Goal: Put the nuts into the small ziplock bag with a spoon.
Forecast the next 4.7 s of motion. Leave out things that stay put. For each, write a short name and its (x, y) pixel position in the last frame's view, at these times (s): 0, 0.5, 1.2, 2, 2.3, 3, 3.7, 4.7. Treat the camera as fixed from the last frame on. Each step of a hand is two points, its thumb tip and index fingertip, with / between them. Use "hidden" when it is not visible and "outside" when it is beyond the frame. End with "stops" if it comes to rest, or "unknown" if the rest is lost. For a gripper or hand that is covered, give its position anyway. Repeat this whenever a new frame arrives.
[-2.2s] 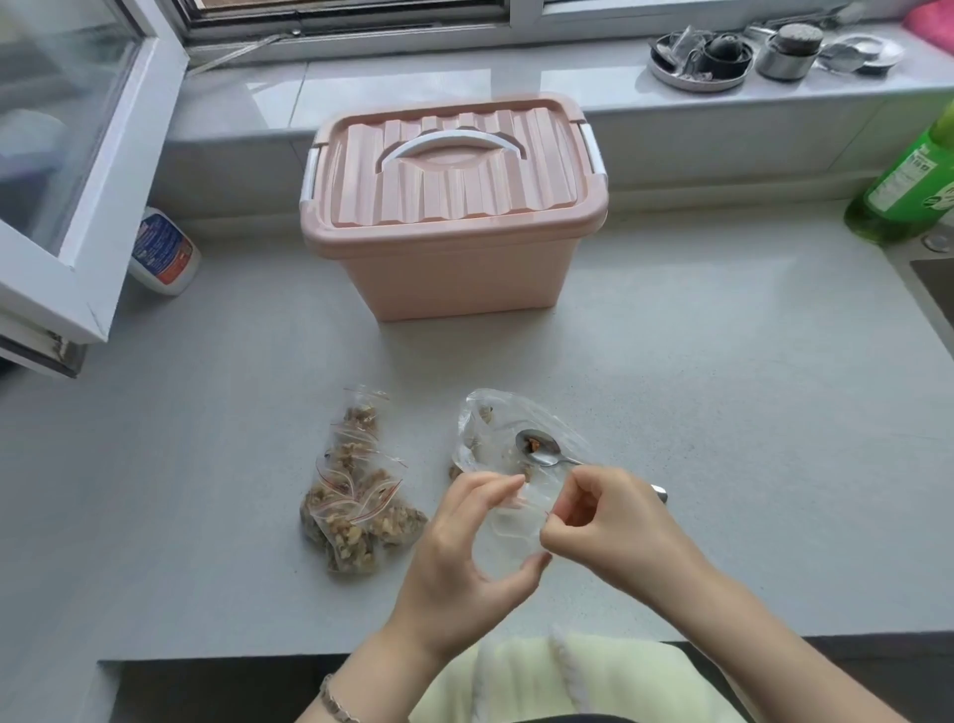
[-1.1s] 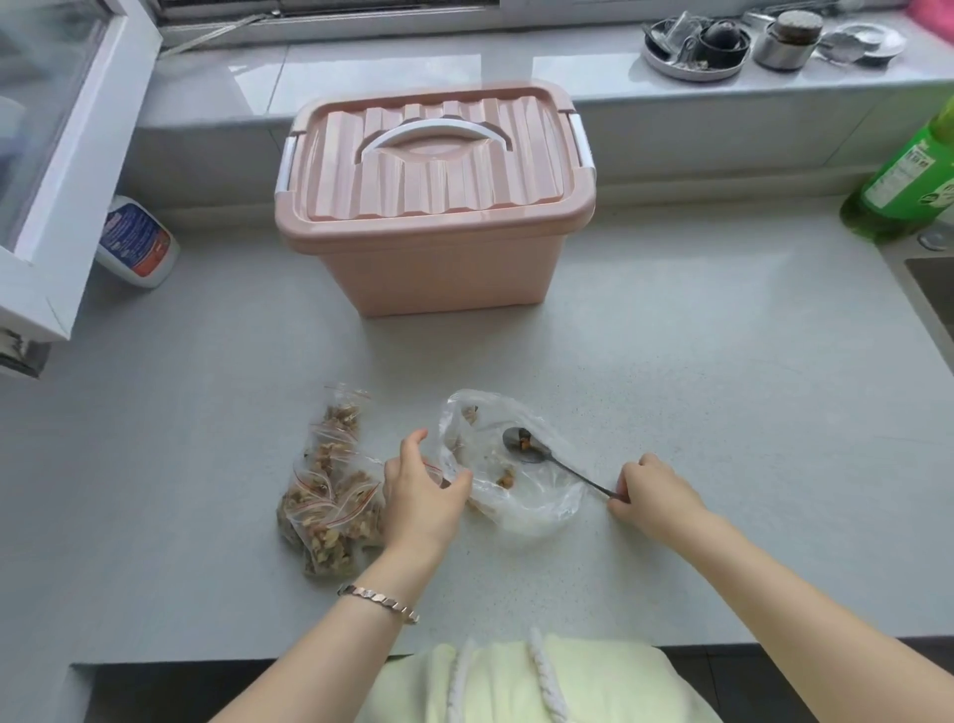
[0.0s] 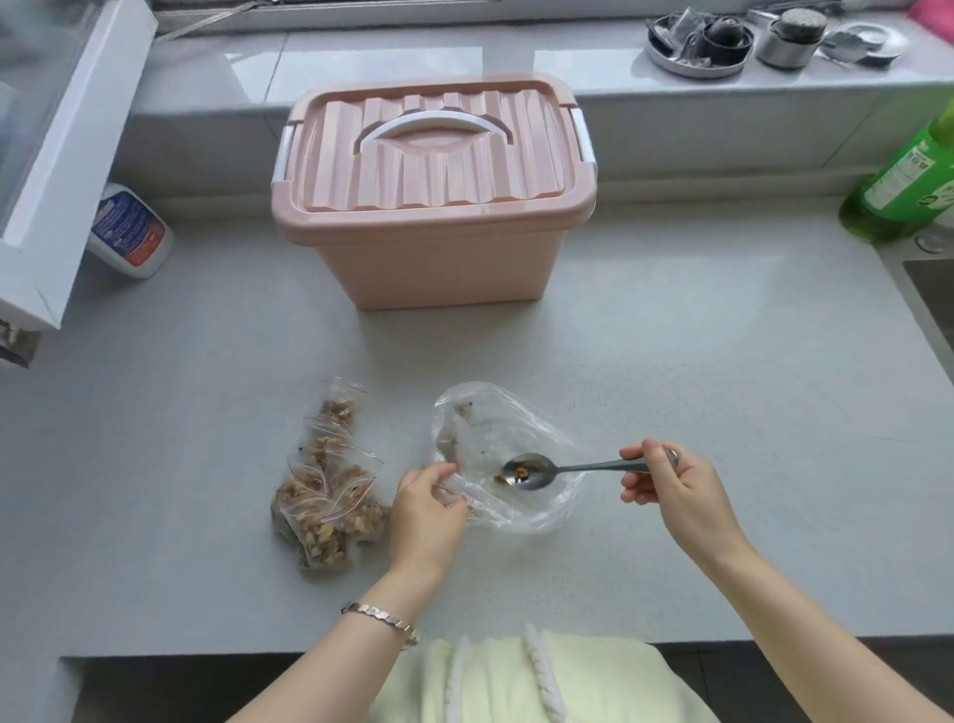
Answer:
small clear ziplock bag: (449, 493) (440, 483) (427, 478) (443, 531) (444, 524) (449, 535) stops
metal spoon: (583, 468) (539, 477) (551, 481) (534, 465) (480, 495) (597, 479) (668, 470) (681, 514)
large clear plastic bag: (505, 456) (498, 450) (483, 452) (479, 445) (479, 445) (492, 453) (530, 417) (526, 456)
left hand: (454, 493)/(453, 458) (447, 482)/(453, 441) (426, 476)/(431, 434) (474, 517)/(443, 439) (480, 509)/(436, 432) (480, 450)/(470, 426) (463, 437)/(473, 416) (451, 451)/(462, 392)
right hand: (644, 439)/(616, 456) (578, 465)/(554, 474) (608, 474)/(579, 483) (599, 395)/(575, 438) (498, 469)/(493, 482) (515, 415)/(536, 407) (587, 409)/(596, 408) (571, 492)/(587, 477)

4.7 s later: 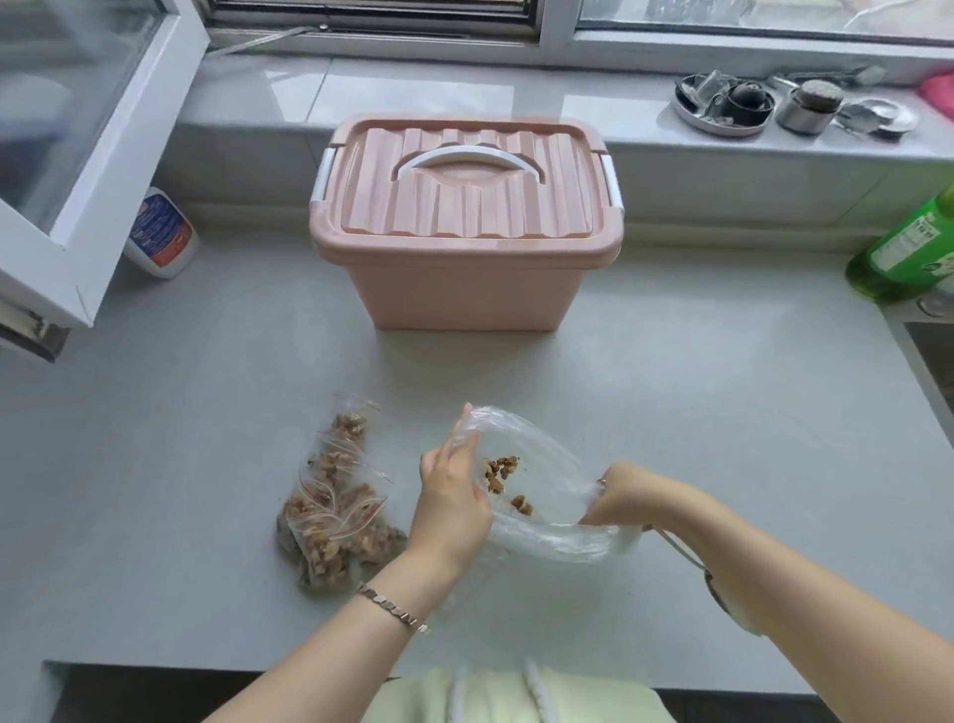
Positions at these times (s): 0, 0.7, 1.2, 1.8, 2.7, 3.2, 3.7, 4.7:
metal spoon: (692, 559) (690, 491) (690, 516) (713, 403) (596, 440) (561, 445) (565, 454) (565, 475)
large clear plastic bag: (543, 489) (555, 446) (547, 450) (545, 439) (521, 450) (528, 456) (524, 456) (516, 463)
left hand: (465, 478)/(480, 419) (494, 498)/(496, 413) (468, 480)/(476, 392) (483, 461)/(504, 403) (443, 443)/(460, 409) (473, 445)/(485, 397) (456, 444)/(484, 432) (468, 473)/(470, 421)
right hand: (581, 528)/(597, 514) (591, 437)/(600, 417) (583, 431)/(607, 440) (801, 277)/(741, 379) (654, 398)/(623, 440) (617, 430)/(587, 450) (607, 439)/(579, 462) (610, 464)/(580, 481)

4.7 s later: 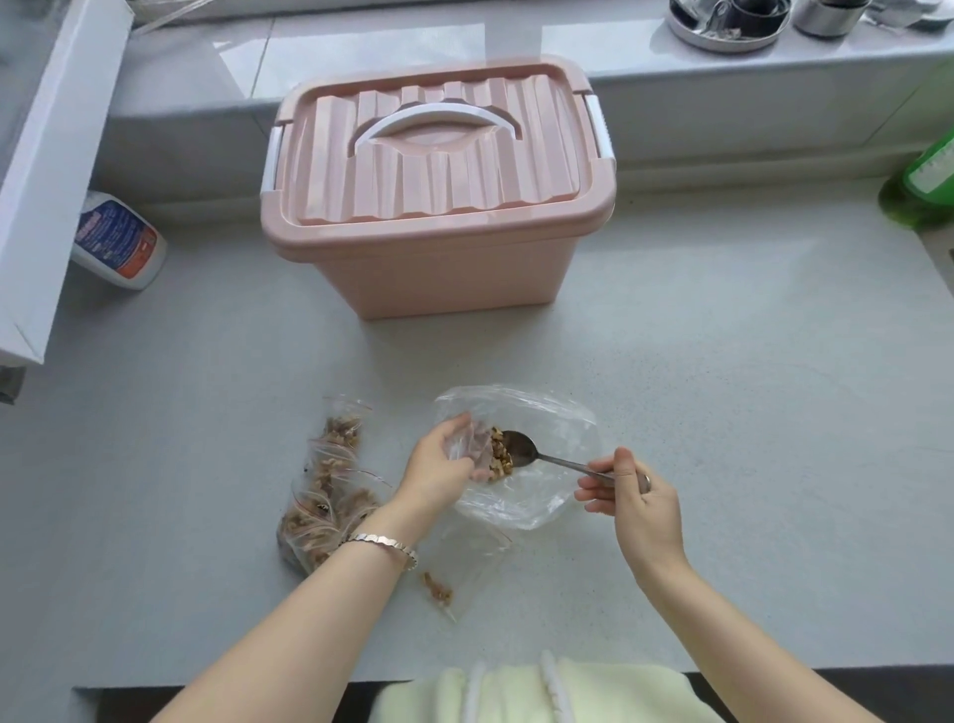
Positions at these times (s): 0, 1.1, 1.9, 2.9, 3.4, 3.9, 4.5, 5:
small clear ziplock bag: (461, 569) (461, 569) (447, 579) (450, 546) (473, 536) (480, 545) (445, 550) (478, 558)
metal spoon: (571, 465) (597, 447) (615, 485) (594, 495) (568, 532) (565, 554) (566, 505) (577, 497)
large clear plastic bag: (519, 453) (495, 445) (495, 445) (495, 445) (495, 445) (495, 445) (495, 445) (510, 459)
left hand: (468, 470)/(467, 413) (431, 464)/(432, 435) (450, 574)/(404, 492) (487, 530)/(452, 503) (507, 521)/(470, 499) (500, 536)/(479, 505) (477, 533)/(446, 506) (502, 557)/(490, 529)
right hand: (618, 450)/(587, 470) (671, 427)/(630, 451) (695, 463)/(653, 490) (670, 468)/(632, 498) (655, 547)/(603, 531) (637, 543)/(596, 546) (646, 495)/(603, 501) (629, 498)/(601, 496)

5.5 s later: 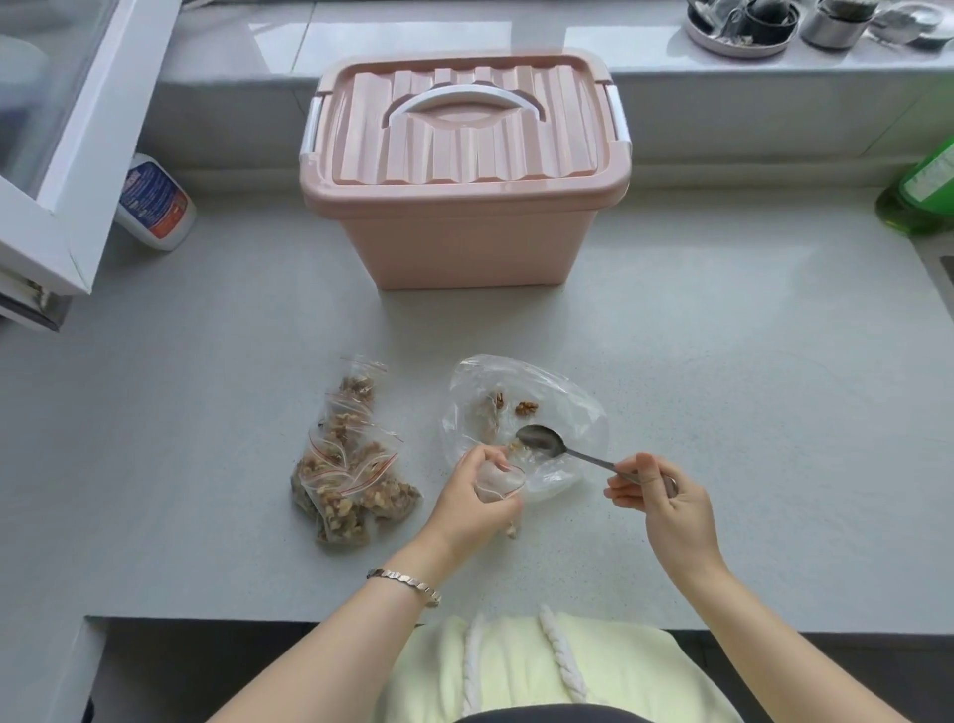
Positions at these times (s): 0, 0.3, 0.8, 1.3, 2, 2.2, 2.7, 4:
small clear ziplock bag: (501, 487) (512, 489) (485, 496) (490, 499) (482, 485) (460, 488) (471, 481) (490, 497)
metal spoon: (592, 459) (582, 470) (586, 464) (581, 428) (580, 460) (603, 443) (553, 468) (546, 426)
left hand: (526, 500)/(513, 475) (532, 498)/(523, 477) (500, 500)/(493, 483) (502, 504)/(497, 485) (503, 489)/(492, 468) (482, 493)/(470, 471) (504, 491)/(469, 473) (483, 411)/(462, 387)
right hand: (639, 449)/(613, 471) (629, 457)/(601, 477) (647, 451)/(615, 470) (626, 426)/(598, 440) (641, 453)/(608, 469) (670, 431)/(633, 451) (624, 441)/(585, 476) (583, 408)/(561, 431)

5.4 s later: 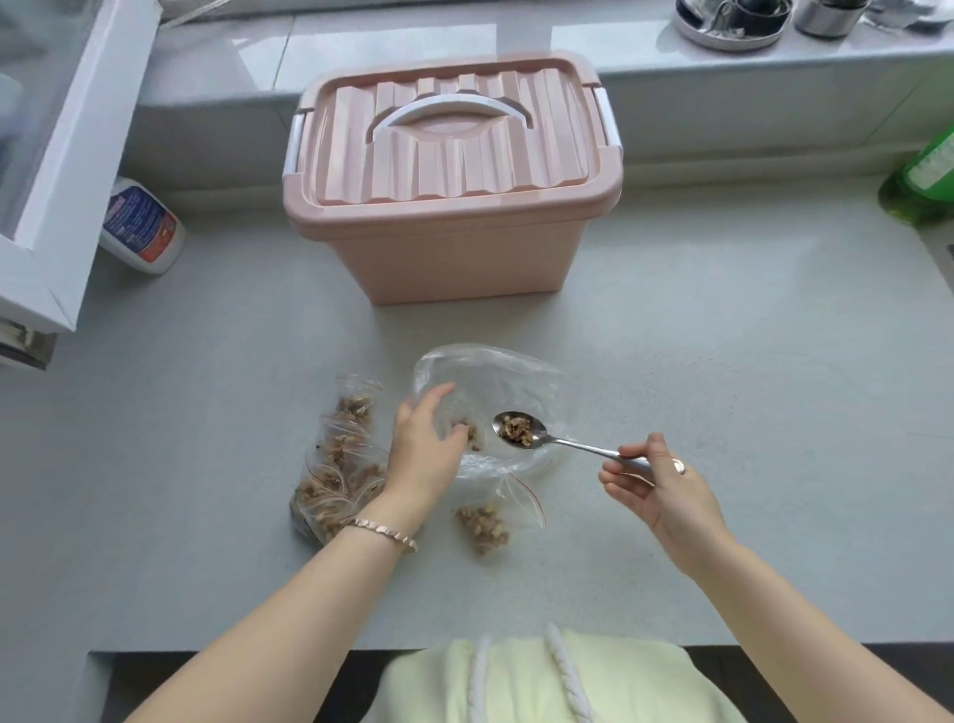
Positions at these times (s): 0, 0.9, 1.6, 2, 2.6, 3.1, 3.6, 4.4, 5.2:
small clear ziplock bag: (495, 519) (514, 523) (497, 517) (497, 517) (497, 517) (497, 517) (497, 517) (526, 505) (487, 512)
metal spoon: (583, 447) (580, 515) (573, 420) (542, 434) (544, 453) (570, 439) (584, 429) (657, 483) (586, 496)
large clear plastic bag: (492, 410) (489, 409) (486, 406) (490, 405) (492, 407) (485, 407) (487, 375) (478, 422) (478, 422)
left hand: (461, 421)/(458, 378) (528, 528)/(503, 462) (470, 425)/(457, 397) (464, 436)/(455, 396) (471, 431)/(446, 386) (441, 435)/(438, 383) (459, 393)/(448, 353) (522, 520)/(517, 474) (518, 519)/(481, 489)
right hand: (648, 431)/(617, 454) (620, 483)/(600, 517) (624, 394)/(595, 421) (574, 431)/(554, 452) (587, 450)/(559, 463) (632, 431)/(598, 449) (651, 421)/(613, 441) (744, 469)/(690, 493) (657, 460)/(622, 498)

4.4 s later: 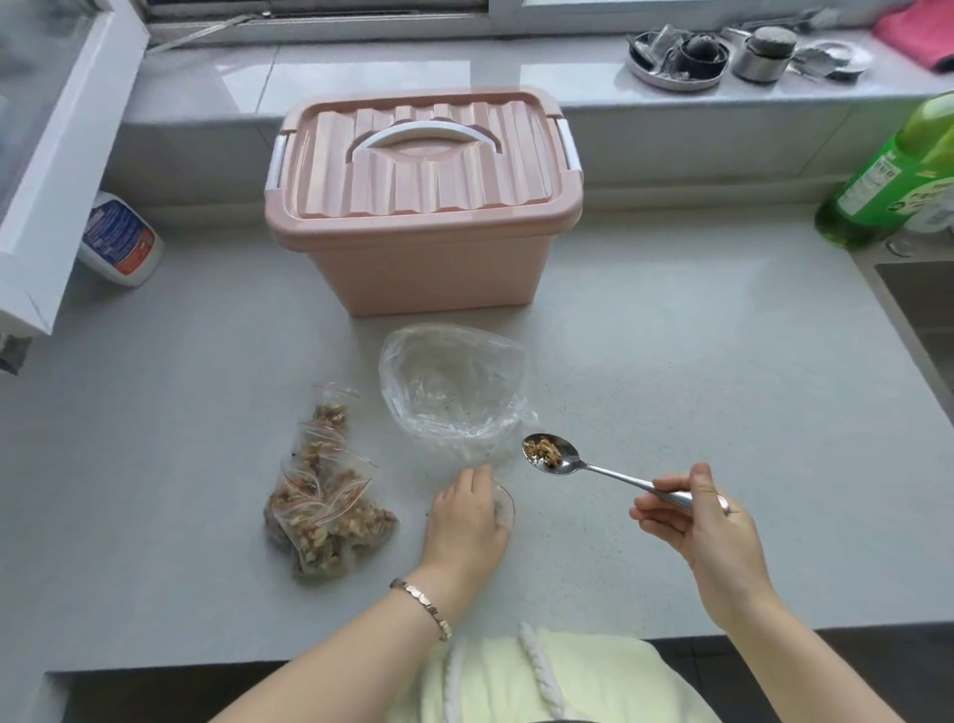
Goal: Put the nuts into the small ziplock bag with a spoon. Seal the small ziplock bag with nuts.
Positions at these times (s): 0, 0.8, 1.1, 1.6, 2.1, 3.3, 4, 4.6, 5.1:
small clear ziplock bag: (499, 507) (461, 512) (466, 512) (442, 511) (428, 509) (502, 541) (480, 538) (493, 529) (497, 529)
metal spoon: (619, 476) (553, 490) (506, 515) (526, 436) (541, 429) (545, 444) stops
left hand: (495, 522)/(491, 477) (490, 518)/(455, 489) (493, 518)/(467, 479) (473, 514)/(441, 474) (436, 514)/(435, 489) (497, 516)/(508, 501) (473, 494)/(488, 509) (512, 507)/(512, 510) (525, 507)/(517, 512)
right hand: (694, 456)/(649, 485) (617, 452)/(586, 490) (525, 514)/(529, 528) (570, 451)/(550, 429) (570, 450)/(573, 460) (485, 506)/(494, 514) (515, 493)/(513, 506) (512, 509)/(506, 512) (510, 505)/(499, 503)

